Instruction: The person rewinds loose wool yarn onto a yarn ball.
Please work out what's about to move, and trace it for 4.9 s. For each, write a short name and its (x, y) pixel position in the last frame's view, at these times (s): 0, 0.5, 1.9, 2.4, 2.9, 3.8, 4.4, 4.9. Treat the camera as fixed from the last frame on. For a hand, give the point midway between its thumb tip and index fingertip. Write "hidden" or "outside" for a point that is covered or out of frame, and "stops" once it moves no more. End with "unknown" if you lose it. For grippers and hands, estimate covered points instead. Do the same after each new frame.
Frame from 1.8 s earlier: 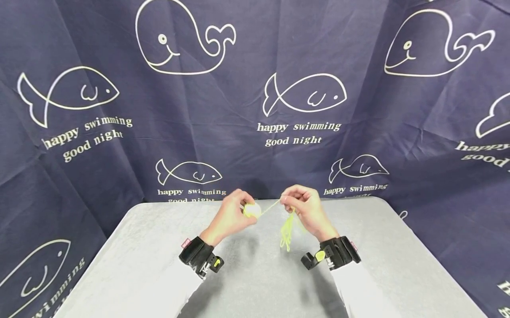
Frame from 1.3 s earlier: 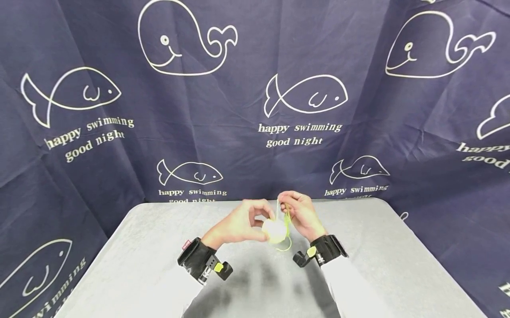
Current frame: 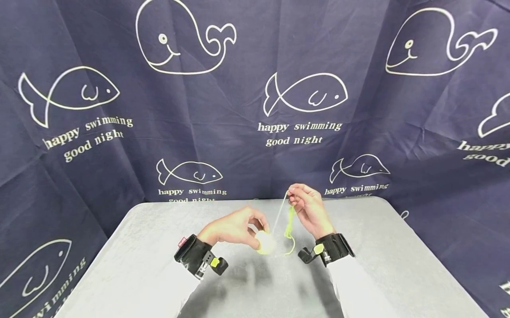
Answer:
yellow yarn ball: (265, 243) (263, 193) (265, 199) (249, 197) (256, 214) (268, 212) (250, 184) (249, 206)
left hand: (260, 241) (255, 195) (259, 200) (245, 198) (252, 215) (262, 212) (245, 184) (249, 208)
right hand: (288, 191) (263, 222) (264, 217) (269, 217) (284, 191) (271, 201) (260, 220) (283, 199)

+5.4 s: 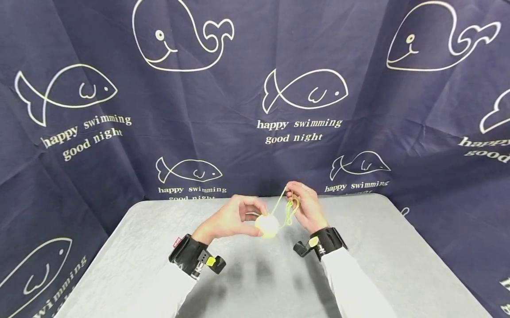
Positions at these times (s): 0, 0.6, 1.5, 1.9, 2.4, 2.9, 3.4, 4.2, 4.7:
yellow yarn ball: (267, 226) (243, 184) (255, 185) (247, 189) (256, 235) (259, 180) (248, 193) (268, 220) (254, 180)
left hand: (262, 226) (240, 185) (247, 188) (244, 192) (255, 235) (253, 183) (246, 196) (261, 221) (250, 183)
right hand: (286, 187) (269, 222) (271, 211) (271, 220) (295, 186) (271, 215) (278, 207) (287, 192) (267, 223)

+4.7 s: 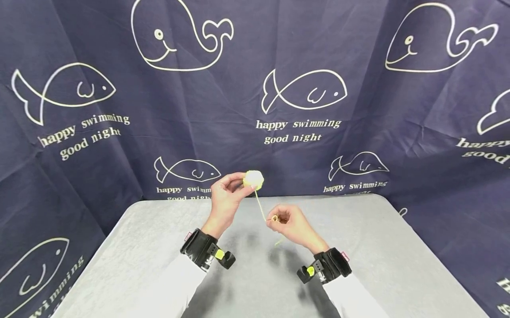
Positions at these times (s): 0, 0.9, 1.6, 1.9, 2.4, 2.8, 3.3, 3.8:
yellow yarn ball: (253, 180) (262, 241) (255, 187) (256, 202) (267, 231) (262, 191) (262, 201) (260, 207)
left hand: (249, 183) (259, 240) (253, 189) (254, 205) (262, 230) (255, 193) (258, 201) (256, 212)
right hand: (266, 223) (291, 192) (263, 225) (274, 208) (283, 196) (265, 213) (264, 213) (262, 205)

